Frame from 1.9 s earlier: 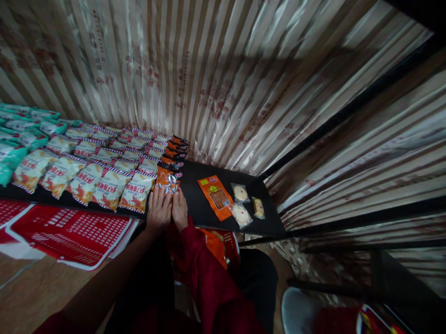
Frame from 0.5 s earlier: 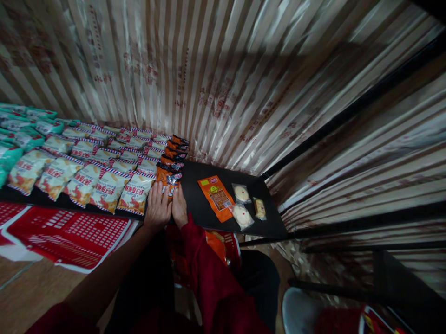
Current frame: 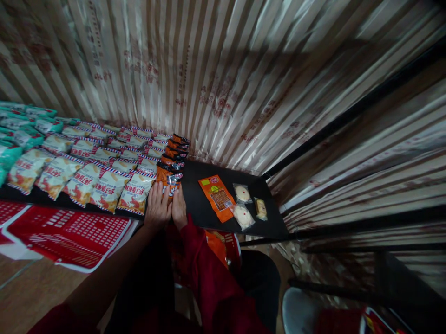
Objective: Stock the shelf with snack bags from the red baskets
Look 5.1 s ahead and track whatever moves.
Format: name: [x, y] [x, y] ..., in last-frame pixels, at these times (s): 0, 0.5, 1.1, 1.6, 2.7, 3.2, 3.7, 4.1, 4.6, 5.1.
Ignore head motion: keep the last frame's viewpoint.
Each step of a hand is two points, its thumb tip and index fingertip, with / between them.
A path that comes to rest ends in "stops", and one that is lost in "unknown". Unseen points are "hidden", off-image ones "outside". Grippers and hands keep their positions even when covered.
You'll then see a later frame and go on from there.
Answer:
left hand: [171, 202]/[168, 187] [170, 202]/[168, 187] [170, 202]/[168, 186] [168, 203]/[166, 188] [167, 218]/[165, 203] [167, 216]/[164, 202] [167, 216]/[163, 201] [167, 215]/[163, 201] [167, 215]/[164, 201] [168, 220]/[165, 205]
right hand: [179, 190]/[178, 183] [177, 192]/[180, 186] [175, 195]/[178, 187] [174, 194]/[178, 187] [173, 199]/[176, 191] [173, 200]/[175, 190] [174, 200]/[176, 190] [173, 200]/[177, 191] [174, 200]/[177, 191] [182, 202]/[182, 195]

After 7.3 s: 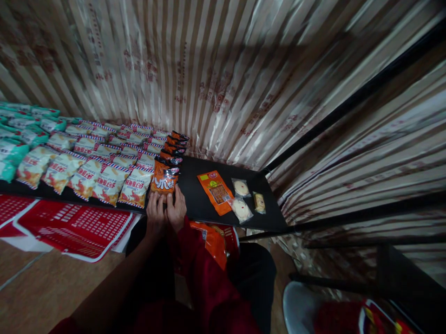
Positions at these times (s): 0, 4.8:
bunch of flat orange snack packets: [215, 243] [194, 250]
left hand: [166, 207]/[163, 196] [186, 256]/[189, 248]

